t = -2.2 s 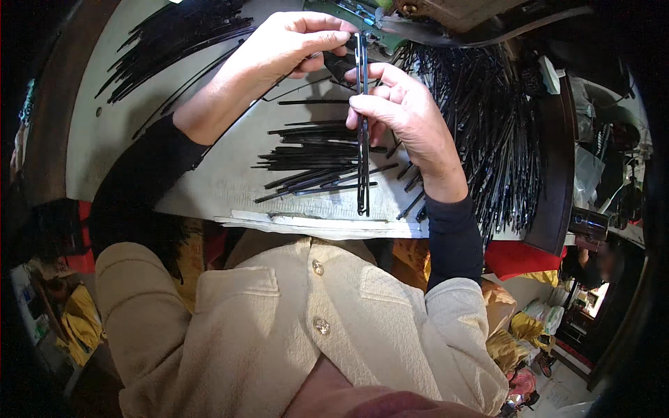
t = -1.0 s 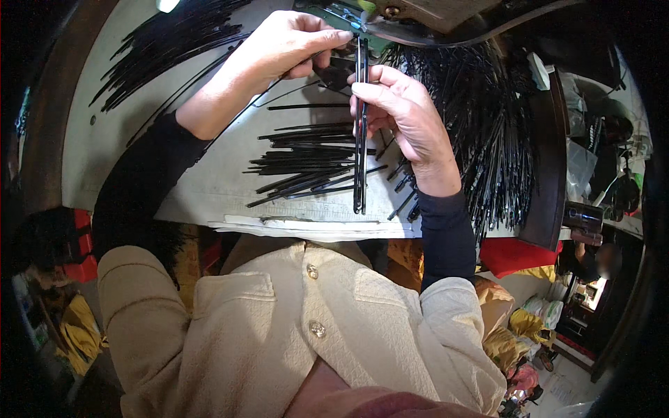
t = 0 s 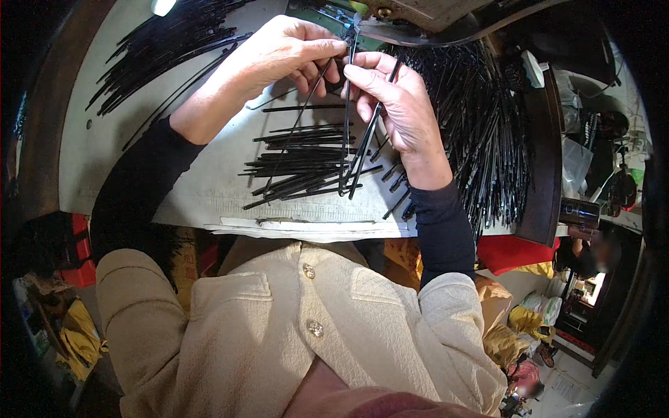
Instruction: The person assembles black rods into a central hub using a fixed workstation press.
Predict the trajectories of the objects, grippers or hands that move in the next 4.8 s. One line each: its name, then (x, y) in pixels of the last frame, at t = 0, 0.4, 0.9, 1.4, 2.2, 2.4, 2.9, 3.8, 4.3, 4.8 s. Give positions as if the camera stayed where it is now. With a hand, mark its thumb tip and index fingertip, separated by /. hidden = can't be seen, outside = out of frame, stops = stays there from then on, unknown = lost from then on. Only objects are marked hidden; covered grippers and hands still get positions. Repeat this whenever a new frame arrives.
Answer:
folded black umbrella rib assembly: (358, 127) (356, 127) (353, 130) (430, 107) hidden hidden hidden hidden hidden hidden
short black rod: (305, 108) (305, 108) (305, 108) (305, 108) (320, 87) (292, 90) (308, 71) (302, 63) (298, 59) (323, 76)
thin hooked black wire: hidden hidden hidden hidden (363, 91) (364, 96) (357, 90) (376, 84) (375, 82) hidden
left hand: (349, 47)/(338, 66) (345, 48)/(336, 65) (351, 46)/(335, 67) (340, 67)/(315, 77) (310, 88)/(313, 76) (316, 78)/(312, 70) (325, 60)/(319, 64) (335, 49)/(327, 56) (332, 46)/(325, 54) (352, 57)/(350, 63)
right hand: (354, 68)/(349, 64) (352, 66)/(347, 65) (353, 68)/(343, 71) (416, 87)/(409, 71) (377, 93)/(377, 84) (381, 84)/(383, 79) (363, 93)/(348, 84) (376, 73)/(358, 63) (375, 72)/(358, 60) (415, 58)/(408, 50)

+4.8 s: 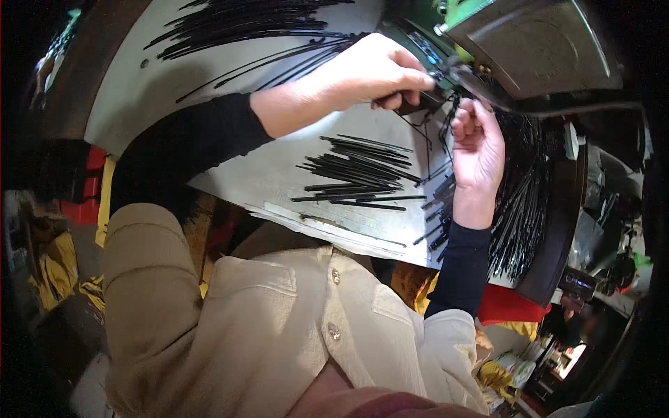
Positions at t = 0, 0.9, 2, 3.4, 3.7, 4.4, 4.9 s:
short black rod: (400, 98) (428, 139) (422, 157) hidden hidden hidden hidden
long black channel rib: hidden hidden (337, 91) (348, 100) (365, 98) (416, 60) (422, 64)
left hand: (430, 89)/(424, 93) (324, 36)/(329, 25) (417, 76)/(417, 65) (424, 86)/(402, 89) (404, 105)/(378, 110) (412, 57)/(397, 64) (411, 58)/(396, 65)
right hand: (479, 105)/(473, 95) (469, 99)/(455, 92) (419, 106)/(406, 95) (400, 127)/(389, 129) (438, 104)/(423, 95) (476, 94)/(464, 84) (475, 95)/(463, 88)

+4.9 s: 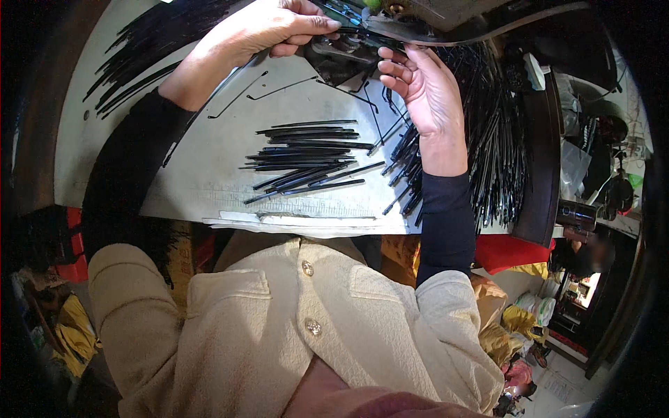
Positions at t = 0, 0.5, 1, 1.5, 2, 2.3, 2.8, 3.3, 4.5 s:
long black channel rib: (350, 30) (346, 40) (317, 95) (354, 103) (348, 121) (348, 121) (349, 117) (352, 120) (359, 130)
long thin black rod: hidden hidden hidden (214, 90) (229, 99) (245, 97) (260, 90) (261, 88) (278, 109)
left hand: (335, 27)/(324, 38) (330, 29)/(316, 45) (312, 73)/(307, 84) (279, 29)/(274, 22) (328, 32)/(327, 37) (328, 36)/(336, 31) (350, 33)/(353, 25) (352, 35)/(343, 39) (353, 37)/(341, 57)
right hand: (415, 47)/(402, 43) (394, 55)/(395, 46) (336, 108)/(334, 90) (352, 101)/(341, 86) (343, 107)/(331, 90) (345, 106)/(334, 93) (354, 86)/(342, 77) (359, 85)/(346, 83) (354, 81)/(350, 81)

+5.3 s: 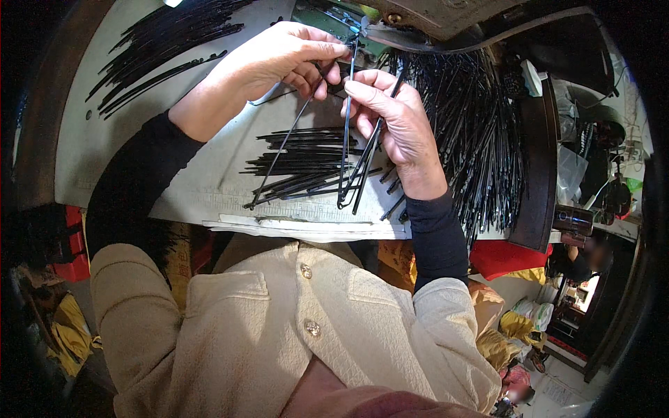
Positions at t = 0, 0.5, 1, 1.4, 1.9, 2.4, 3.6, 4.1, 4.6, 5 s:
short black rod: (363, 178) (361, 178) (360, 171) (365, 170) (366, 168) (361, 171) (376, 173) (367, 172) (352, 170) (341, 177)
long black channel rib: (359, 136) (357, 134) (356, 130) (361, 129) (361, 127) (356, 127) (383, 127) (379, 125) (366, 125) (356, 130)
long thin black rod: (292, 127) (290, 127) (299, 125) (295, 118) (297, 116) (296, 120) (394, 142) (392, 140) (374, 144) (368, 148)
left hand: (351, 49)/(341, 66) (352, 48)/(337, 70) (357, 48)/(344, 69) (354, 47)/(338, 67) (356, 47)/(344, 63) (359, 47)/(340, 65) (380, 62)/(356, 75) (379, 63)/(352, 74) (377, 67)/(353, 75) (376, 71)/(350, 76)
right hand: (356, 84)/(349, 84) (355, 82)/(349, 83) (359, 78)/(353, 77) (359, 77)/(352, 78) (360, 74)/(352, 75) (358, 73)/(351, 76) (374, 78)/(350, 89) (373, 79)/(338, 84) (378, 75)/(350, 87) (373, 83)/(344, 91)

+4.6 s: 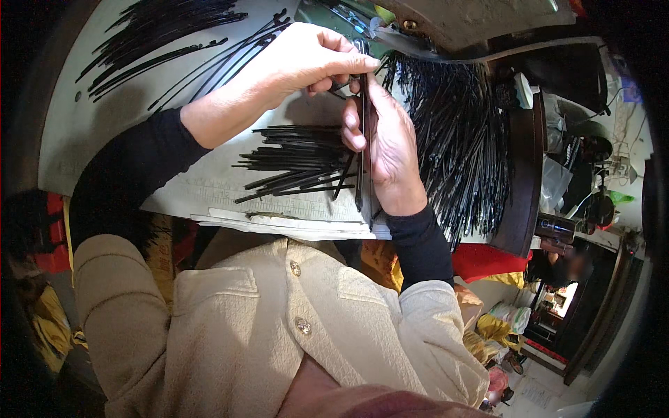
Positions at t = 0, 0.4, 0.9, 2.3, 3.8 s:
short black rod: (346, 169) (334, 176) hidden (286, 153) (267, 140)
long black channel rib: (363, 125) (352, 129) (341, 138) (292, 111) (272, 99)
long thin black rod: (370, 144) (362, 148) (324, 144) (280, 104) (247, 85)
left hand: (380, 69)/(354, 74) (378, 72)/(351, 75) (365, 62)/(351, 73) (353, 44)/(336, 56) (352, 42)/(335, 54)
right hand: (379, 77)/(350, 86) (372, 83)/(343, 89) (364, 79)/(348, 86) (374, 71)/(361, 75) (365, 36)/(370, 33)

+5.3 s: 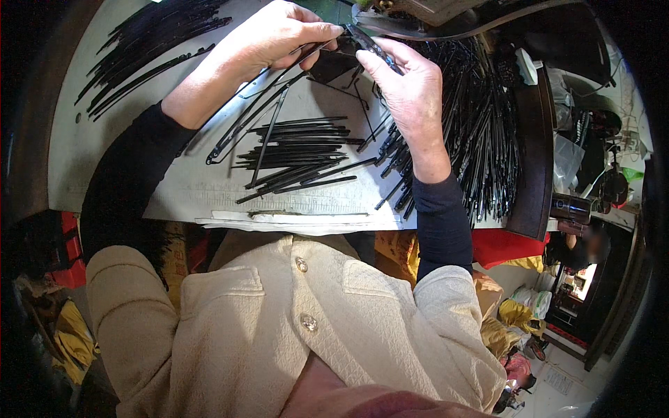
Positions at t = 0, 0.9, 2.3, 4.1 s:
short black rod: (267, 139) (268, 135) (266, 138) (312, 169)
long black channel rib: (264, 99) (272, 98) (265, 100) (311, 121)
right hand: (362, 57)/(367, 43) (365, 55)/(360, 48) (375, 54)/(381, 39) (346, 60)/(336, 85)

